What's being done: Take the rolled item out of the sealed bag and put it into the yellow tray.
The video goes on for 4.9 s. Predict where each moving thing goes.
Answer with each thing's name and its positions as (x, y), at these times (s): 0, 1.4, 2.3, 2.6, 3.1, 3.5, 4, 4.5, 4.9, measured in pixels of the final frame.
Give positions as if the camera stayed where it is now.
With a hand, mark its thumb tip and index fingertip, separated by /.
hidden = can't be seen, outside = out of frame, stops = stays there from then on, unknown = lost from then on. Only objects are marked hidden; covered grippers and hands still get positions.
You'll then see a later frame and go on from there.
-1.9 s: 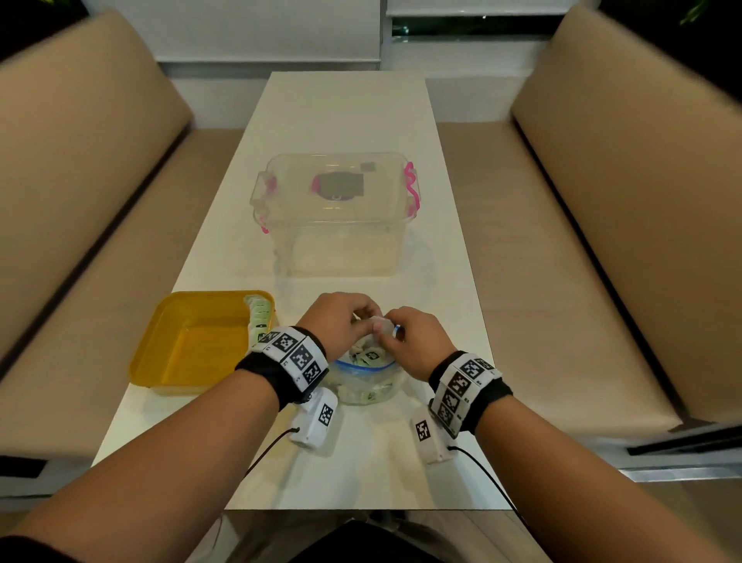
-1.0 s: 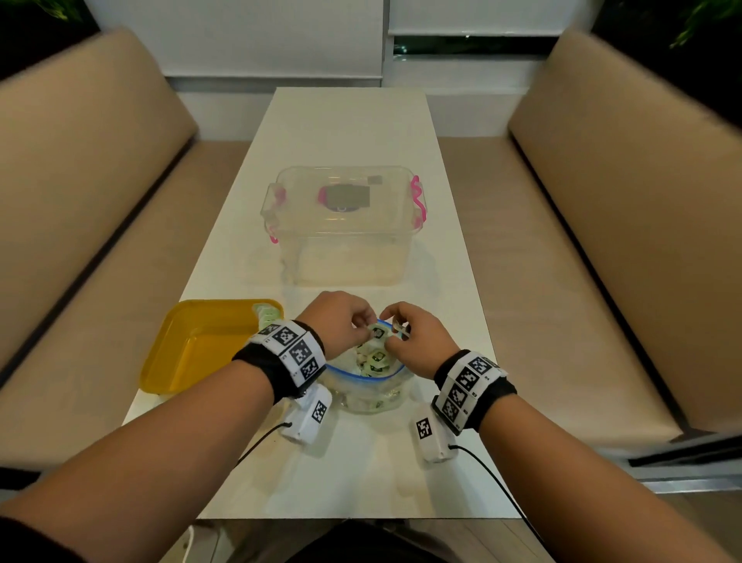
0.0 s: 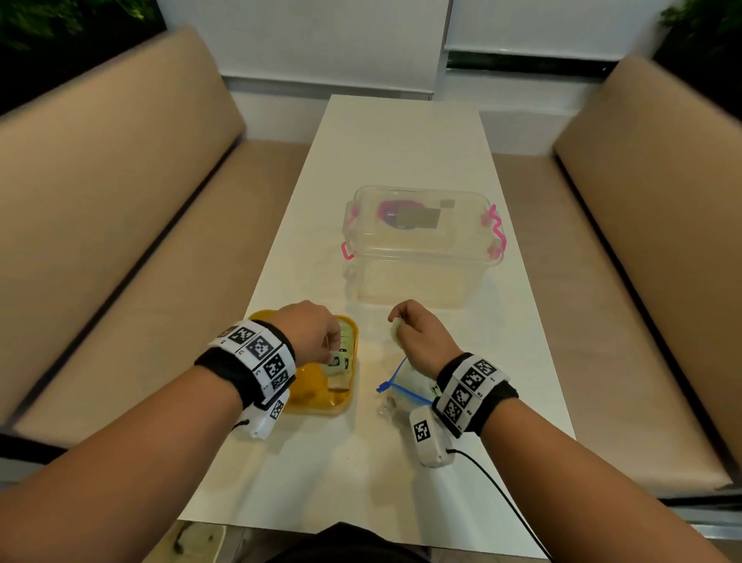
clear zip bag with blue seal: (408, 391) (408, 391) (408, 391) (408, 391) (490, 411) (485, 405) (489, 388) (473, 387) (469, 386)
small pale green packet: (397, 329) (338, 387) (342, 370) stops
left hand: (333, 358)/(333, 351) (332, 389)/(327, 380) (342, 382)/(334, 373) (344, 365)/(325, 346) (438, 374)/(445, 367) (427, 382)/(413, 359) (421, 377)/(430, 341) (422, 383)/(422, 360) (439, 350)/(450, 341)
right hand: (402, 328)/(391, 323) (350, 358)/(358, 335) (350, 358)/(357, 336) (389, 326)/(383, 317) (452, 384)/(454, 355) (462, 397)/(458, 351) (492, 387)/(476, 345) (484, 392)/(472, 349) (483, 387)/(465, 351)

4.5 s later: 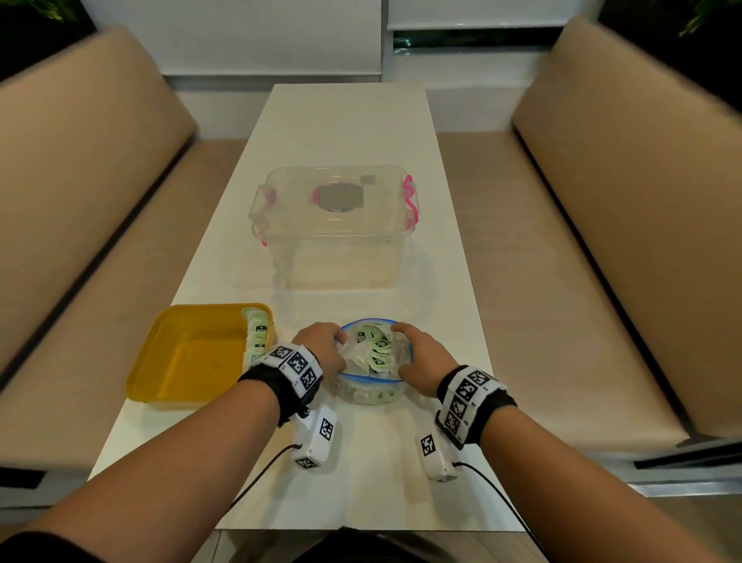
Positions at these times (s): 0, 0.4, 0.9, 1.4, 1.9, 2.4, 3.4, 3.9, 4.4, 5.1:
clear zip bag with blue seal: (372, 362) (374, 361) (373, 366) (373, 366) (366, 367) (322, 342) stops
small pale green packet: hidden (370, 330) (376, 326) (389, 327) (403, 317) (362, 317) (275, 318) (269, 331) (240, 340) (247, 376)
small pale green packet: hidden hidden hidden hidden (362, 333) (329, 310) (243, 376) (247, 376) (239, 376) hidden
left hand: (342, 365)/(345, 342) (356, 329)/(368, 319) (373, 309)/(380, 307) (356, 334)/(370, 325) (364, 322)/(367, 323) (305, 307)/(334, 302) (237, 376)/(242, 366) (250, 366)/(255, 352) (239, 359)/(221, 354) (248, 380)/(243, 377)
right hand: (405, 368)/(395, 326) (403, 363)/(387, 329) (395, 303)/(389, 308) (390, 322)/(398, 328) (401, 326)/(395, 318) (342, 311)/(333, 316) (273, 322)/(272, 322) (267, 328)/(271, 331) (250, 327)/(259, 326) (265, 347)/(273, 327)

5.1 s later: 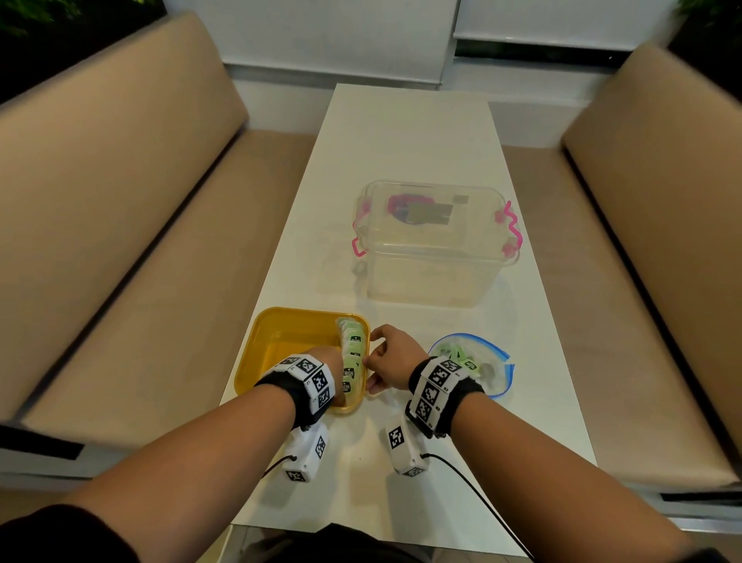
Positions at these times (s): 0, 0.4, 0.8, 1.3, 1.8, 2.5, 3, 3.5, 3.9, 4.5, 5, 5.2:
clear zip bag with blue seal: (472, 363) (472, 363) (472, 363) (489, 401) (495, 411) (494, 405) (487, 402) (459, 373) stops
small pale green packet: hidden hidden hidden hidden (476, 364) (501, 364) (503, 353) (460, 332) (404, 318) (382, 324) (357, 326) (353, 322)
small pale green packet: hidden hidden hidden hidden hidden hidden hidden (439, 329) (371, 309) (332, 332) (326, 326) (328, 325)
left hand: (349, 391)/(341, 387) (350, 398)/(338, 376) (430, 338)/(428, 330) (459, 393)/(451, 365) (467, 364)/(473, 362) (480, 374)/(449, 381) (470, 369)/(462, 370) (446, 318)/(445, 318) (369, 302)/(366, 301) (325, 324)/(323, 325) (339, 304)/(323, 306) (356, 315)/(352, 312)
right hand: (367, 360)/(370, 340) (372, 342)/(376, 330) (467, 328)/(457, 322) (479, 408)/(488, 376) (480, 391)/(481, 359) (486, 376)/(510, 378) (495, 356)/(503, 361) (440, 342)/(436, 336) (394, 322)/(395, 309) (373, 328)/(374, 329) (353, 328)/(352, 324) (345, 322)/(350, 326)

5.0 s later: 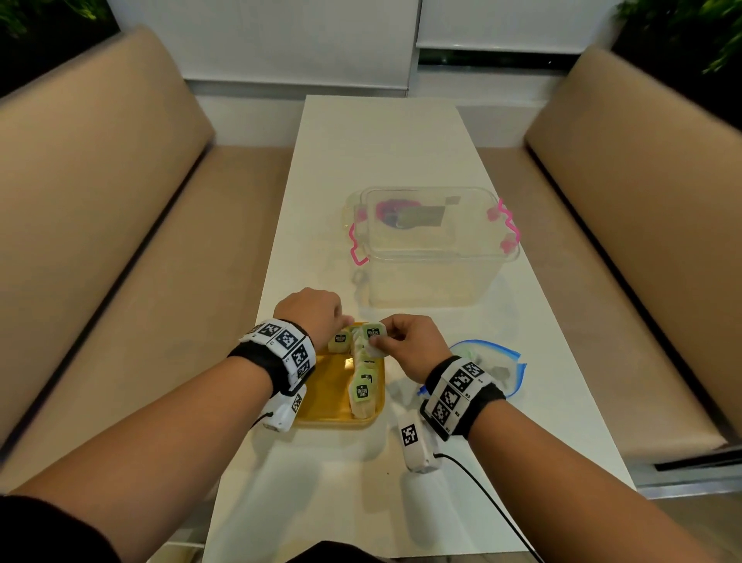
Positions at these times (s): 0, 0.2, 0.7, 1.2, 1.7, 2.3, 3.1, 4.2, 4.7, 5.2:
clear zip bag with blue seal: (487, 368) (487, 368) (487, 368) (487, 368) (485, 388) (506, 390) (531, 399) (490, 380) stops
small pale green packet: (373, 337) (369, 333) (339, 353) (346, 351) stops
small pale green packet: hidden hidden hidden hidden hidden hidden (520, 355) (498, 336) (444, 316) (399, 325)
small pale green packet: hidden hidden hidden hidden hidden hidden hidden (484, 337) (419, 315) (344, 370)
left hand: (352, 316)/(335, 320) (374, 325)/(369, 322) (326, 343)/(335, 342) (326, 337)/(323, 336) (463, 343)/(466, 339) (495, 401)/(471, 384) (513, 356)/(500, 359) (476, 340)/(478, 325) (405, 308)/(406, 305) (329, 363)/(328, 358)
right hand: (370, 339)/(371, 335) (362, 333)/(367, 337) (380, 359)/(386, 334) (380, 358)/(386, 333) (483, 345)/(479, 338) (497, 404)/(491, 360) (507, 364)/(526, 367) (471, 351)/(476, 350) (428, 328)/(429, 316) (394, 328)/(397, 329)

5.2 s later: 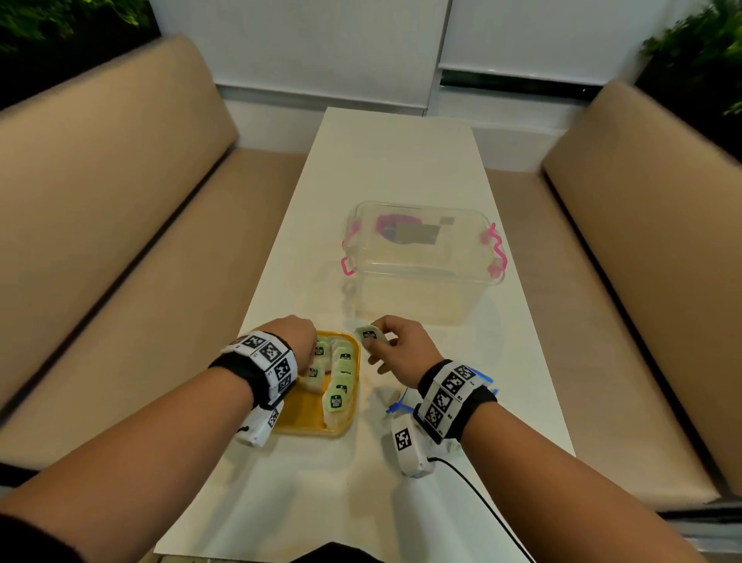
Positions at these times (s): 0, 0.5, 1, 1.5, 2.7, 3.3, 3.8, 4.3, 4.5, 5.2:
clear zip bag with blue seal: (435, 397) (435, 397) (435, 397) (435, 397) (466, 416) (477, 423) (485, 426) (484, 425) (484, 428) (470, 434)
small pale green packet: (369, 337) (355, 342) (340, 338) (315, 380) (320, 369) stops
small pale green packet: (313, 375) (317, 360) (317, 360) (317, 360) hidden hidden hidden hidden hidden hidden
small pale green packet: hidden hidden hidden hidden hidden (456, 378) (500, 393) (494, 397) (497, 396) (480, 392)
left hand: (301, 367)/(301, 362) (331, 337)/(317, 338) (334, 329)/(333, 329) (304, 365)/(306, 363) (459, 423)/(448, 405) (461, 385)/(464, 380) (463, 394)/(462, 396) (463, 409)/(452, 420) (457, 395)/(448, 405) (476, 388)/(466, 379)
right hand: (365, 339)/(367, 341) (349, 339)/(353, 345) (333, 346)/(339, 351) (353, 373)/(361, 351) (465, 422)/(469, 383) (474, 415)/(474, 371) (490, 396)/(497, 406) (489, 401)/(486, 412) (494, 399)/(483, 408) (467, 399)/(468, 393)

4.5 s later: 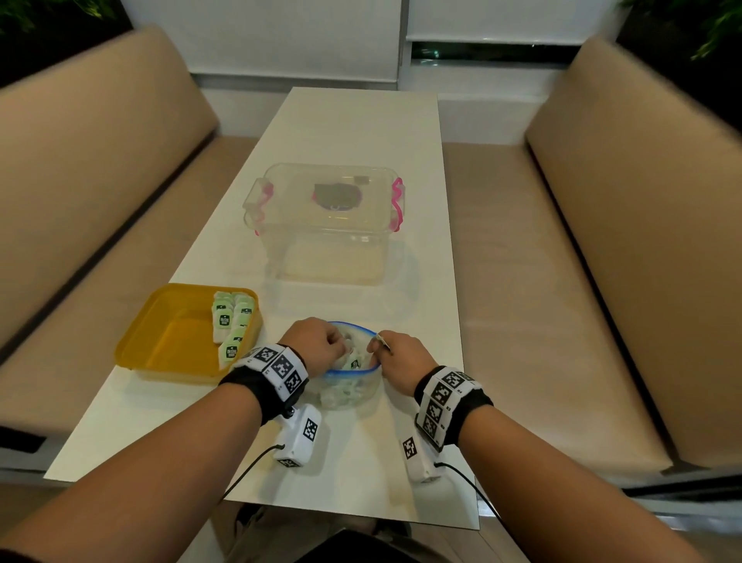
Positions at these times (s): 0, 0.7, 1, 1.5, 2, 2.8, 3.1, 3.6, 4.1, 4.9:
clear zip bag with blue seal: (350, 368) (336, 374) (321, 331) stops
small pale green packet: (384, 344) (367, 340) (371, 329) (336, 295) (269, 276) (264, 286) (249, 283) (264, 306) (267, 311) (225, 285)
small pale green packet: hidden (330, 319) (322, 318) (250, 289) (159, 283) (167, 312) (132, 294) stops
small pale green packet: hidden (355, 334) (355, 327) (315, 303) (246, 285) (229, 292) (215, 285) (208, 339) (250, 338) (201, 323)
left hand: (342, 343)/(336, 353) (351, 332)/(344, 325) (328, 326)/(324, 312) (274, 292)/(281, 286) (204, 293)/(206, 289) (218, 316)/(217, 303) (227, 305)/(224, 300) (212, 353)/(197, 343) (240, 361)/(238, 343) (216, 282)/(217, 281)
right hand: (381, 347)/(369, 355) (351, 346)/(356, 342) (352, 335)/(365, 344) (314, 298)/(322, 301) (257, 279)/(251, 286) (235, 292)/(254, 305) (227, 287)/(228, 299) (242, 314)/(263, 305) (247, 320)/(266, 308) (219, 292)/(232, 295)

